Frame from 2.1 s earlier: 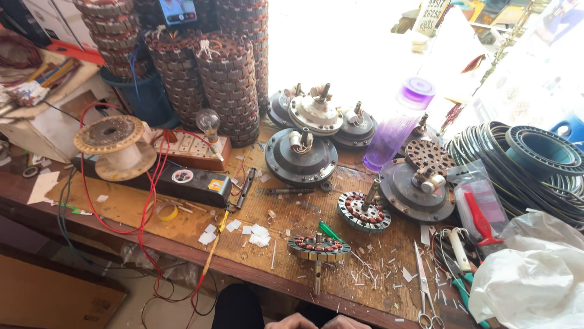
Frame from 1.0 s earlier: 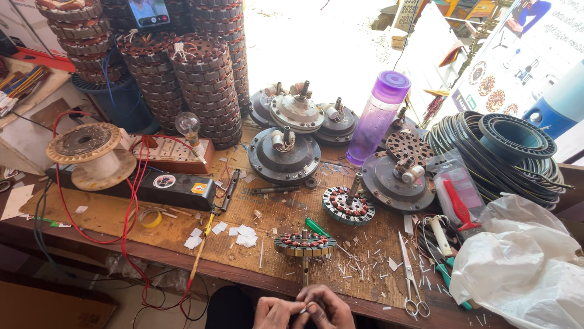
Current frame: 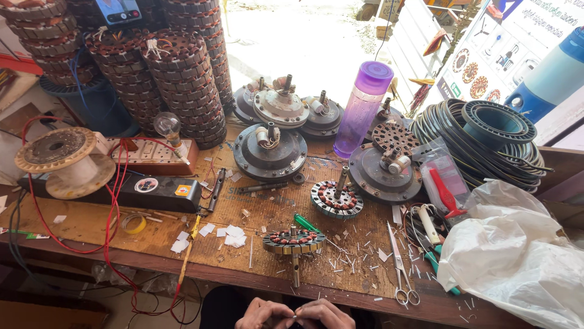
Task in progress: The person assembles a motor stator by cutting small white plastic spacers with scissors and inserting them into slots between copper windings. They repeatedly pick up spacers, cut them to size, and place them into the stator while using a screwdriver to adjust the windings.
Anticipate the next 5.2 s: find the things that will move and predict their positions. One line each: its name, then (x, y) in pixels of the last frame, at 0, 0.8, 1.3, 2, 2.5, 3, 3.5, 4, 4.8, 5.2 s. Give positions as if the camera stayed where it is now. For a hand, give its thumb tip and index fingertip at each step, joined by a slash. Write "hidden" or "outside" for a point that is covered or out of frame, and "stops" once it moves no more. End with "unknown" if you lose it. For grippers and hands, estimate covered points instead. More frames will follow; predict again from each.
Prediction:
copper-wound stator with yellowish rim and shaft: (294, 241) (294, 241) (294, 241) (294, 241) (294, 241) (294, 241) (294, 241) (297, 248) (302, 250) (296, 243)
small white plastic spacer: (295, 317) outside (300, 316) outside outside outside outside (375, 325) (312, 265) (309, 266)
left hand: (296, 310)/(292, 309) (308, 327)/(301, 325) (306, 318)/(296, 319) outside outside outside (300, 307)/(298, 257) (296, 253)/(301, 234) (304, 259)/(307, 230) (300, 252)/(304, 231)
right hand: (294, 310)/(299, 308) outside (298, 316)/(302, 309) (317, 328)/outside outside outside outside (376, 323)/(378, 323) (311, 269)/(317, 268) (309, 264)/(315, 262)

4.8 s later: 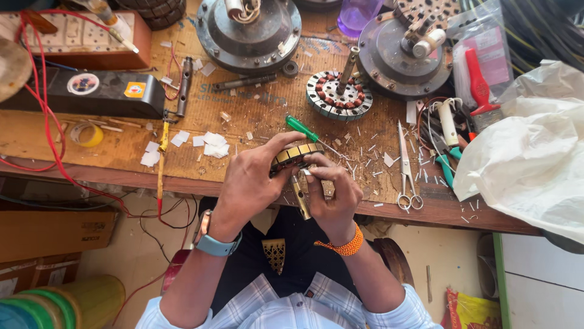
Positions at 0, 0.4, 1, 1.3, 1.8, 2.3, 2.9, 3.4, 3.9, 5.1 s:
copper-wound stator with yellowish rim and shaft: (295, 156) (287, 147) (290, 154) (290, 156) (292, 160) (290, 164) (294, 163) (294, 161) (291, 150) (288, 165)
small white plastic spacer: (308, 170) (304, 171) (307, 156) (307, 161) (312, 163) (306, 168) (307, 165) hidden hidden (300, 164)
left hand: (297, 165)/(301, 132) (293, 157)/(298, 133) (298, 159)/(301, 138) (299, 162)/(305, 139) (306, 169)/(310, 145) (296, 172)/(304, 144) (302, 172)/(302, 156) (303, 169)/(303, 154) (303, 161)/(300, 147) (293, 181)/(288, 148)
right hand: (307, 174)/(313, 172) (304, 168)/(311, 166) (312, 159)/(315, 155) (316, 163)/(315, 156) (320, 166)/(319, 158) (316, 171)/(313, 165) (319, 172)/(313, 164) (323, 174)/(311, 164) (323, 164)/(307, 152) (307, 172)/(306, 141)

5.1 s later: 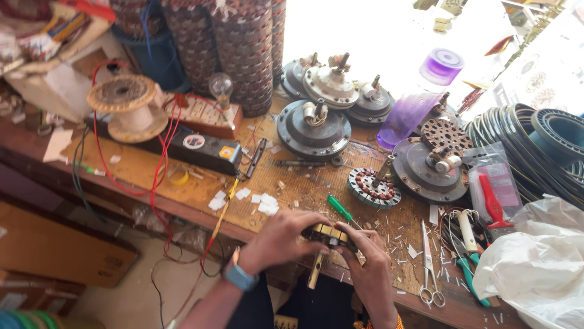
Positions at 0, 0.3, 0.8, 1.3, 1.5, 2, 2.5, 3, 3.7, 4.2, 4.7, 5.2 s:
copper-wound stator with yellowish rim and shaft: (326, 237) (322, 243) (319, 258) (318, 258) (320, 261) (321, 262) (322, 262) (324, 258) (331, 242) (326, 246) stops
green-handled screwdriver: (349, 217) (349, 217) (349, 217) (349, 217) (349, 217) (349, 217) (349, 217) (349, 217) (415, 272) (383, 279) (376, 281) (365, 278)
left hand: (327, 253)/(327, 224) (327, 253)/(323, 229) (327, 269)/(312, 247) (329, 268)/(312, 250) (329, 276)/(314, 256) (327, 278)/(316, 258) (327, 274)/(319, 258) (321, 274)/(327, 257) (323, 260)/(336, 242) (324, 272)/(333, 241) (322, 271)/(345, 245) (316, 270)/(339, 247)
right hand: (338, 250)/(342, 222) (333, 257)/(335, 225) (327, 271)/(330, 241) (328, 271)/(330, 245) (333, 279)/(335, 249) (334, 283)/(335, 258) (335, 277)/(339, 258) (374, 239)/(363, 227) (404, 270)/(422, 263) (380, 283)/(409, 261) (370, 284)/(382, 273) (357, 280)/(365, 275)

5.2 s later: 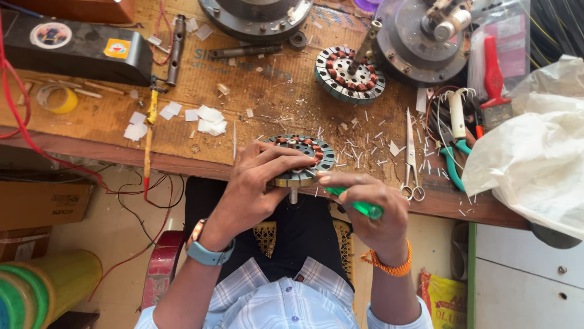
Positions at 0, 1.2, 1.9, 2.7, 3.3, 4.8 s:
copper-wound stator with yellowish rim and shaft: (295, 159) (303, 134) (309, 127) (308, 136) stops
green-handled screwdriver: (345, 195) (372, 149) (368, 140) (401, 139) (383, 134) (379, 128)
left hand: (286, 187)/(311, 159) (309, 144)/(313, 119) (320, 136)/(322, 113) (310, 141)/(310, 121) (312, 138)/(313, 115) (310, 141)/(314, 118)
right hand: (334, 194)/(344, 191) (370, 152)/(383, 139) (354, 138)/(358, 128) (397, 140)/(403, 121) (373, 133)/(382, 114) (370, 131)/(382, 110)

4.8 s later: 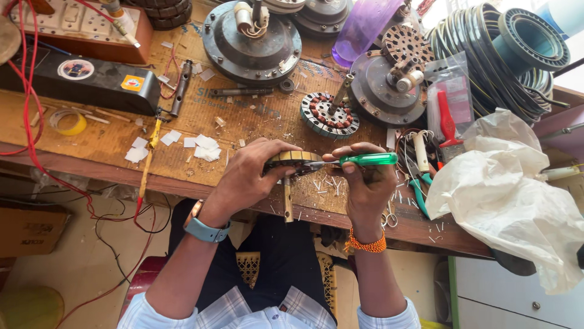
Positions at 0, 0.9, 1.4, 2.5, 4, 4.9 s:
green-handled screwdriver: (351, 160) (371, 161) (359, 160) stops
steel scissors: (387, 194) (387, 194) (387, 194) (387, 194) (382, 201) (308, 270)
left hand: (293, 170)/(297, 150) (280, 169)/(283, 146) (285, 167)/(297, 148) (292, 180)/(295, 152) (175, 127)/(179, 106) (259, 226)/(262, 222)
right hand: (344, 162)/(354, 145) (363, 163)/(367, 150) (373, 157)/(372, 149) (312, 179)/(320, 152) (385, 229)/(394, 210) (293, 311)/(290, 278)

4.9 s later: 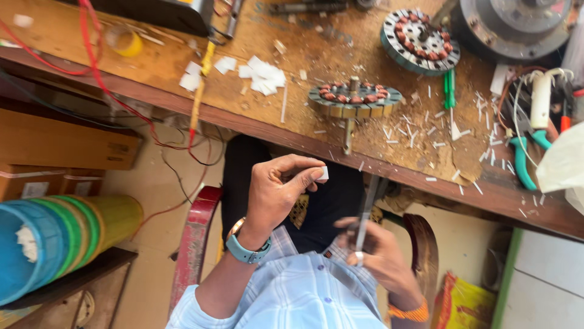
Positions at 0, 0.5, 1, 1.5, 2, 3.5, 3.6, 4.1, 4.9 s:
steel scissors: (364, 222) (334, 214) (335, 213) (334, 211) (360, 203) (340, 220) (340, 219) (346, 213) (488, 150)
small white plastic spacer: (324, 174) (328, 180) (327, 182) (324, 181) (317, 169) (336, 187) (336, 187) (340, 184) (341, 185)
left hand: (318, 171)/(321, 167) (326, 176)/(328, 175) (324, 177)/(326, 176) (322, 175)/(325, 176) (312, 165)/(315, 154) (334, 181)/(338, 179) (335, 182)/(338, 180) (337, 176)/(341, 178) (332, 181)/(338, 173)
right hand: (343, 259)/(342, 226) (326, 265)/(317, 231) (330, 266)/(320, 234) (331, 259)/(324, 238) (338, 251)/(338, 220) (337, 279)/(324, 234) (335, 277)/(324, 234) (332, 264)/(332, 236) (498, 188)/(512, 175)

